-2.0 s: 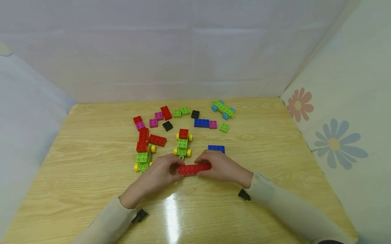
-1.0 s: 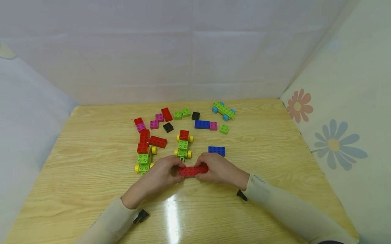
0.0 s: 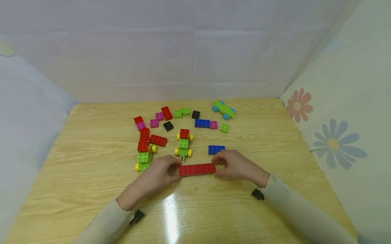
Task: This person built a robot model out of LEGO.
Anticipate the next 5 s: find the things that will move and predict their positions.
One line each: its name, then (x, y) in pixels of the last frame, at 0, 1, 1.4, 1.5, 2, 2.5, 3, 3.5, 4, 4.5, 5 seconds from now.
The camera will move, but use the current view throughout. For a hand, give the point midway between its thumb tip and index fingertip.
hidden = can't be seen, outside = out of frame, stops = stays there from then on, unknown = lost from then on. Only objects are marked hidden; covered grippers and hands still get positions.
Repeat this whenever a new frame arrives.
long red LEGO plate assembly: (197, 169) (177, 137) (170, 127) (170, 128) (171, 128) (172, 129) (170, 131) (162, 138) (155, 142) stops
green LEGO car with yellow wheels: (184, 145) (184, 145) (184, 145) (184, 145) (184, 145) (184, 145) (183, 146) (179, 151) (171, 155) stops
left hand: (177, 171) (154, 138) (148, 126) (149, 126) (150, 125) (150, 127) (149, 129) (141, 139) (131, 143) stops
right hand: (207, 169) (189, 140) (182, 131) (182, 131) (182, 132) (182, 133) (182, 134) (176, 140) (168, 144) stops

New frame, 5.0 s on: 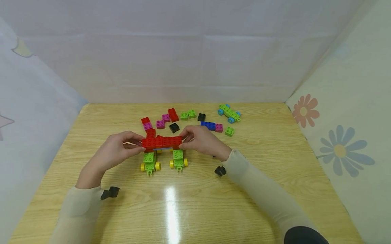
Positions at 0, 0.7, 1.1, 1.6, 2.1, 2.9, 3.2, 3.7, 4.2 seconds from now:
long red LEGO plate assembly: (162, 142) (162, 143) (162, 143) (163, 143) (182, 140) (189, 140) (189, 140) (189, 140) hidden
green LEGO car with yellow wheels: (178, 155) (178, 155) (178, 156) (180, 155) (197, 152) (203, 152) (203, 153) (203, 152) hidden
green LEGO car with yellow wheels: (150, 157) (150, 157) (150, 157) (152, 157) (170, 154) (176, 153) (176, 154) (176, 153) hidden
left hand: (139, 146) (139, 146) (139, 147) (141, 147) (159, 144) (168, 142) stops
right hand: (174, 144) (172, 142) (172, 143) (174, 142) (192, 139) (200, 140) stops

